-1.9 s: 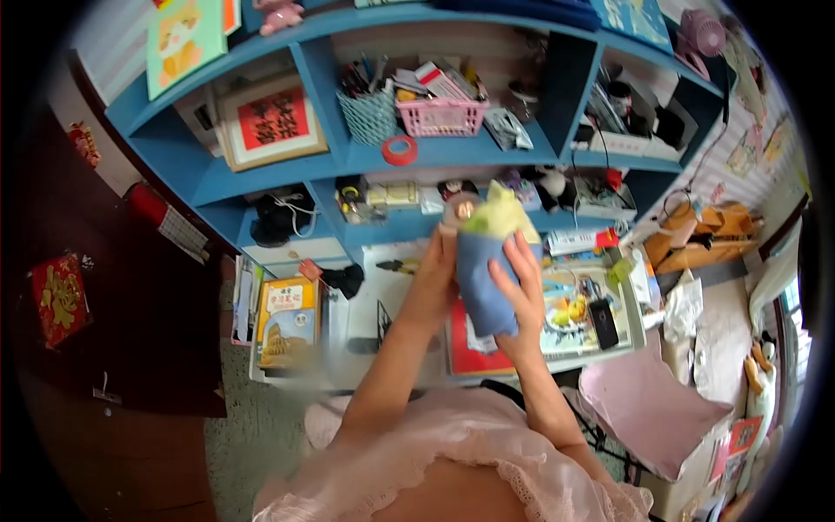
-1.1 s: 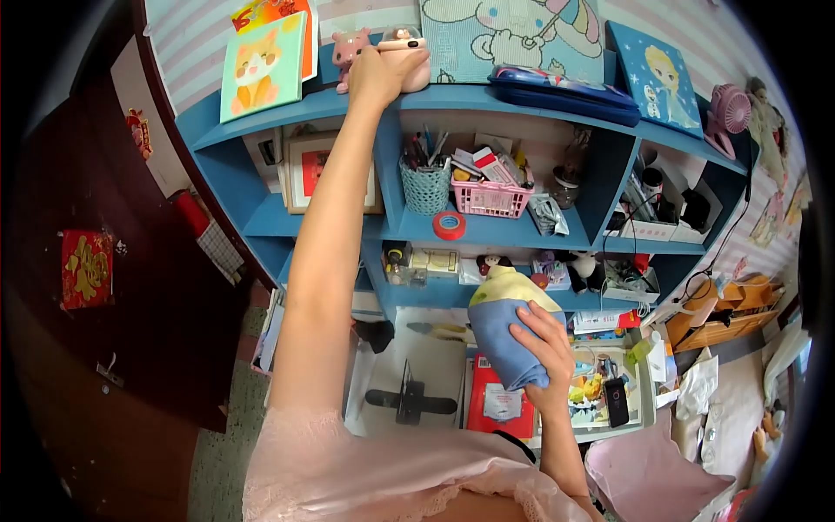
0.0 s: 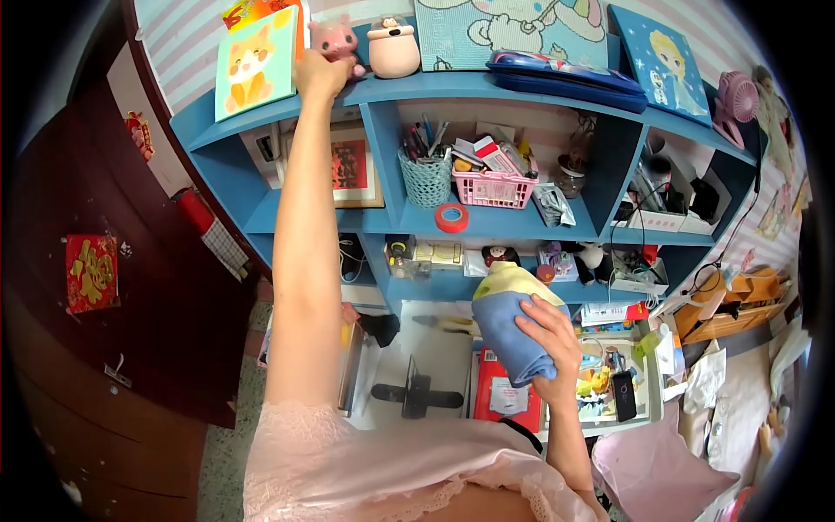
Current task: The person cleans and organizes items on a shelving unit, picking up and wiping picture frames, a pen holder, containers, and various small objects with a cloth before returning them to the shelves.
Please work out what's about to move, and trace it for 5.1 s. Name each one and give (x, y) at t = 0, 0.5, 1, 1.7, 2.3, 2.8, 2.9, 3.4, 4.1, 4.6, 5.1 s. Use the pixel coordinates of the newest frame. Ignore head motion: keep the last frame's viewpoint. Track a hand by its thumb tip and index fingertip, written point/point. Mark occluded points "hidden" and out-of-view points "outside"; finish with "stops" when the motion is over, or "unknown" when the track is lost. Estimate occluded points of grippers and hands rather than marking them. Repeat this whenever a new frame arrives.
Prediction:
blue and yellow cloth: (514, 322) (536, 321) (530, 323) (566, 328) (522, 328) (507, 333) (500, 330) (487, 319) (519, 323) (504, 318) (391, 307)
pink animal figurine: (337, 48) (506, 269) (503, 285) (499, 309) (487, 284) (417, 215) (330, 127) (336, 53) stops
left hand: (359, 65)/(331, 65) (530, 312)/(508, 268) (498, 329)/(498, 286) (489, 341)/(503, 294) (490, 302)/(488, 282) (428, 252)/(418, 210) (347, 146)/(344, 117) (359, 69)/(326, 64) (335, 55)/(300, 62) (312, 64)/(273, 53) (260, 59)/(217, 74)
right hand: (524, 353)/(519, 320) (508, 356)/(510, 309) (529, 343)/(533, 297) (580, 325)/(582, 303) (523, 350)/(535, 311) (525, 347)/(527, 311) (518, 349)/(518, 313) (506, 336)/(503, 301) (547, 337)/(531, 299) (528, 332)/(515, 296) (411, 319)/(401, 286)

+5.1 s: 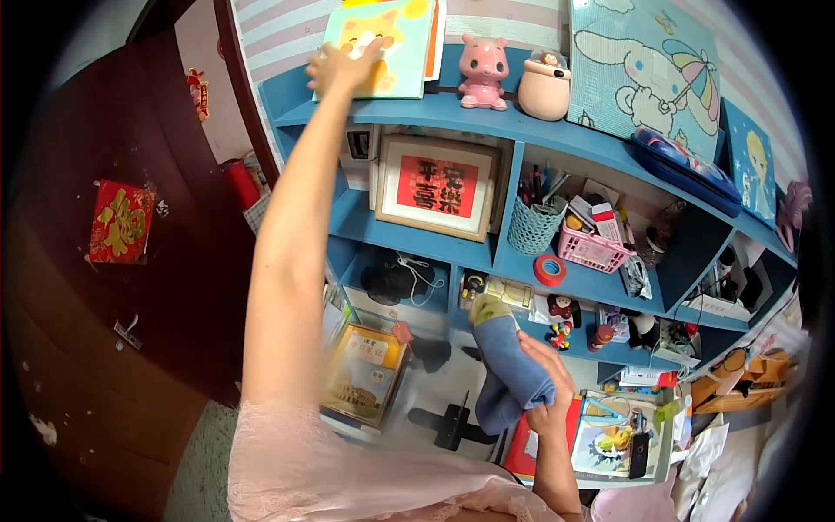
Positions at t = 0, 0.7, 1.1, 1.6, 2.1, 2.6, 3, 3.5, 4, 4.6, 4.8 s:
blue and yellow cloth: (506, 363) (485, 367) (495, 375) (533, 347) (557, 321) (541, 335) (529, 345) (540, 343) (562, 333) (659, 234) (662, 199)
green cat painting: (378, 47) (360, 34) (344, 27) (346, 95) (489, 318) (475, 285) (491, 285) (493, 292) (443, 168) (588, 62) (586, 37)
orange and yellow paper certificate: (434, 39) (434, 39) (434, 39) (434, 39) (434, 39) (434, 39) (434, 39) (434, 39) (434, 39) (407, 63) (388, 55)
left hand: (384, 46)/(324, 47) (324, 46)/(322, 61) (304, 45)/(317, 56) (279, 138)/(293, 124) (443, 354)/(445, 339) (403, 310)/(431, 300) (415, 314)/(438, 306) (410, 311)/(433, 297) (353, 192)/(371, 177) (360, 84)/(324, 63) (330, 62)/(328, 46)
right hand: (521, 376)/(524, 345) (503, 383)/(500, 350) (511, 386)/(510, 355) (544, 371)/(555, 339) (562, 333)/(581, 298) (500, 375)/(502, 332) (494, 380)/(489, 345) (507, 372)/(512, 332) (572, 339)/(586, 258) (653, 202)/(671, 151) (653, 170)/(672, 114)

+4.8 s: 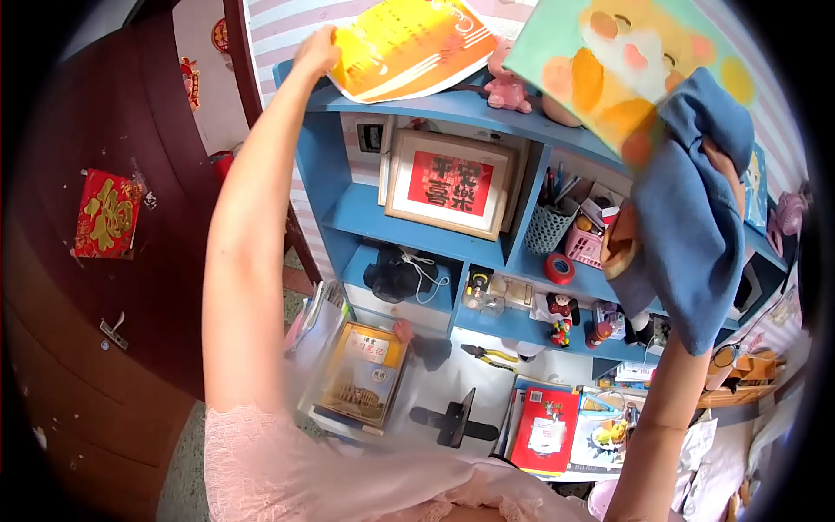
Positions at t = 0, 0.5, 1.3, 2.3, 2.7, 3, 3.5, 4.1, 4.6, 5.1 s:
blue and yellow cloth: (685, 209) (492, 72) (421, 85) (516, 302) (521, 334) (524, 331) (499, 281) (476, 244) (458, 262) (460, 285)
green cat painting: (629, 59) (385, 14) (380, 38) (391, 85) stops
orange and yellow paper certificate: (407, 48) (383, 83) (340, 41) (457, 89) stops
framed red calligraphy: (450, 183) (450, 183) (450, 183) (450, 183) (449, 188) (434, 204) (429, 260) (417, 244) (410, 250) (428, 187)
left hand: (347, 50)/(345, 33) (341, 11)/(338, 12) (362, 56)/(331, 39) (386, 164)/(372, 158) (405, 179)/(399, 184) (386, 201)/(383, 205) (380, 279)/(380, 266) (383, 261)/(371, 246) (360, 267)/(362, 253) (370, 181)/(377, 173)
right hand: (678, 183)/(698, 137) (459, 1)/outside (411, 37)/(414, 41) (536, 282)/(548, 261) (535, 325)/(542, 306) (537, 324)/(545, 305) (500, 284)/(512, 247) (455, 243)/(463, 207) (436, 270)/(440, 231) (465, 292)/(462, 260)

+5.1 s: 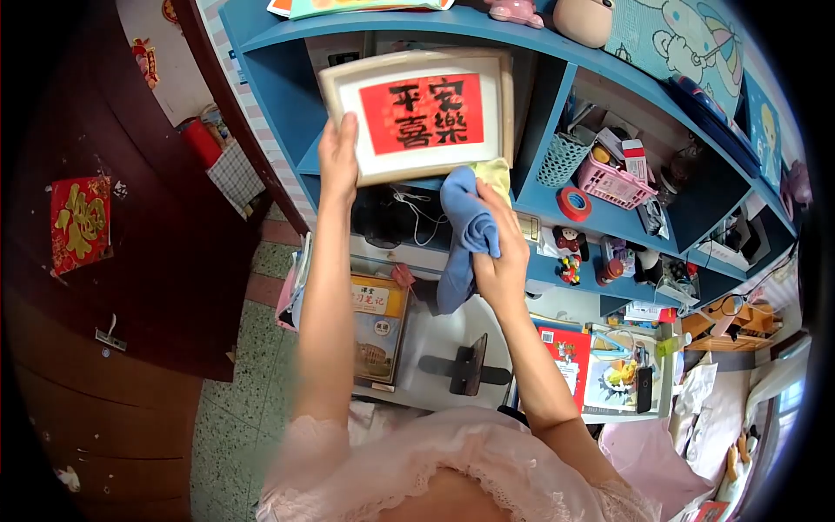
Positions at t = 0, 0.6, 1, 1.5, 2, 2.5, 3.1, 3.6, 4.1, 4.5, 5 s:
blue and yellow cloth: (470, 228) (477, 215) (461, 202) (440, 196) (438, 174) (398, 166) (447, 330) (423, 357) (445, 326) (473, 318) (465, 288)
framed red calligraphy: (421, 115) (445, 114) (441, 115) (405, 109) (402, 110) (400, 112) (367, 250) (375, 297) (377, 313) (366, 302) (377, 102)
framed white graduation certificate: (444, 46) (444, 46) (439, 53) (404, 51) (430, 49) stops
left hand: (350, 115)/(357, 106) (384, 93)/(363, 99) (358, 96)/(366, 106) (328, 96)/(333, 104) (345, 102)/(338, 114) (336, 102)/(332, 112) (299, 265)/(294, 253) (320, 288)/(323, 296) (344, 297)/(331, 309) (313, 277)/(320, 279) (307, 102)/(318, 111)
right hand: (476, 236)/(471, 200) (490, 211)/(490, 181) (465, 200)/(463, 165) (448, 184)/(448, 150) (448, 160)/(453, 132) (411, 171)/(381, 144) (452, 315)/(439, 293) (419, 346)/(405, 325) (444, 312)/(440, 292) (478, 300)/(471, 282) (474, 271)/(470, 248)

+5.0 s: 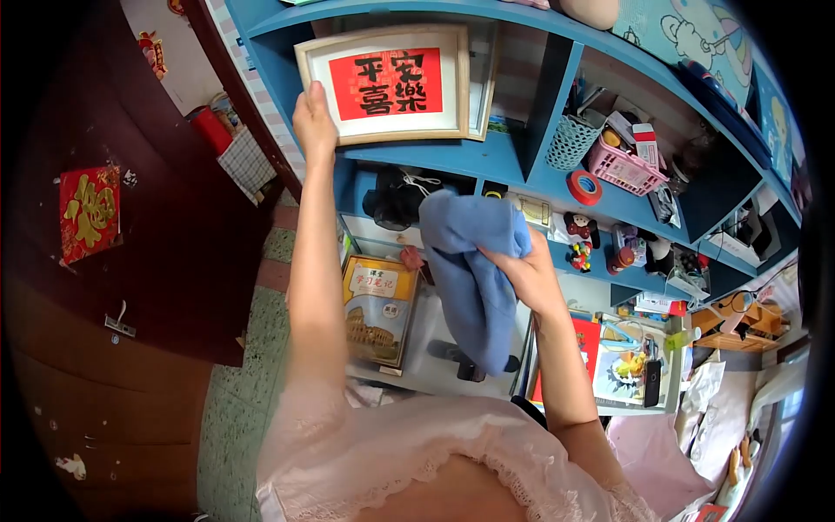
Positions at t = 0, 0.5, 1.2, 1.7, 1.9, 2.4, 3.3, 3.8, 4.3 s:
blue and yellow cloth: (472, 268) (447, 206) (571, 324) (647, 317) (629, 311) (632, 310) (685, 323) (680, 324) (667, 324)
framed red calligraphy: (385, 84) (400, 90) stops
red tape roll: (583, 187) (583, 187) (583, 187) (589, 188) (521, 171) (507, 160) stops
white and silver medicine packet: (667, 209) (667, 209) (667, 209) (667, 209) (667, 209) (667, 209) (679, 219) (682, 248) (682, 255)
left hand: (315, 84)/(326, 93) (346, 76)/(331, 84) (569, 205)/(569, 182) (599, 209)/(595, 193) (541, 184)/(528, 172) (594, 192)/(592, 176) (670, 241)/(669, 239) (652, 241)/(656, 229) (661, 249)/(653, 226)
right hand: (482, 250)/(478, 227) (449, 183)/(448, 153) (575, 309)/(568, 273) (666, 293)/(664, 270) (646, 287)/(639, 266) (648, 289)/(643, 272) (706, 309)/(703, 295) (699, 316)/(699, 294) (694, 312)/(686, 290)

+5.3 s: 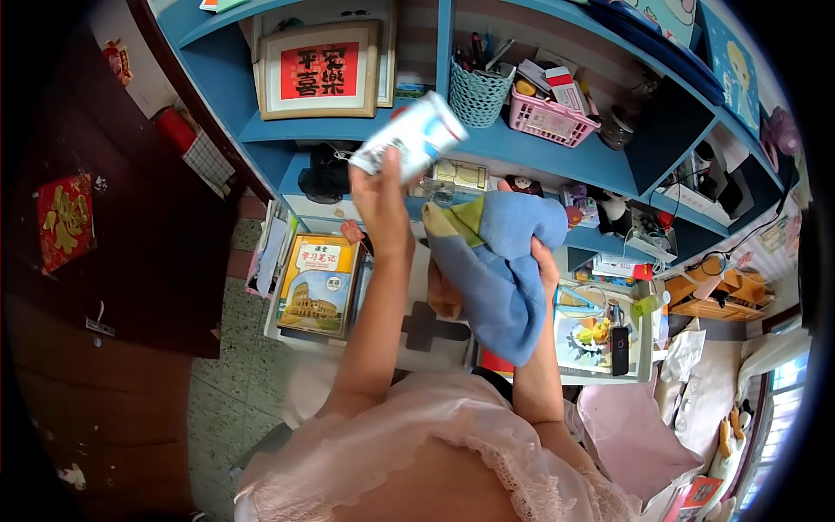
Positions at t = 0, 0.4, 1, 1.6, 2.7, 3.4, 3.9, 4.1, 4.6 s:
blue and yellow cloth: (500, 265) (508, 267) (514, 265) (583, 273) hidden (655, 191) (662, 225) (701, 169) (680, 163)
white and silver medicine packet: (411, 138) (422, 82) (426, 86) (426, 86) hidden hidden hidden hidden hidden
glass hourglass ornament: (624, 117) (624, 117) (624, 117) (624, 117) (629, 118) (636, 124) (636, 144) (618, 156) (626, 121)
left hand: (392, 150)/(385, 142) (430, 90)/(410, 85) (421, 128)/(404, 109) (573, 165)/(575, 151) (628, 150)/(609, 116) (624, 181)/(615, 140) (629, 174)/(624, 141) (623, 167)/(618, 137) (623, 153)/(616, 132)
right hand: (537, 239)/(512, 193) (553, 244)/(538, 200) (553, 240)/(537, 212) (617, 255)/(604, 231) unknown

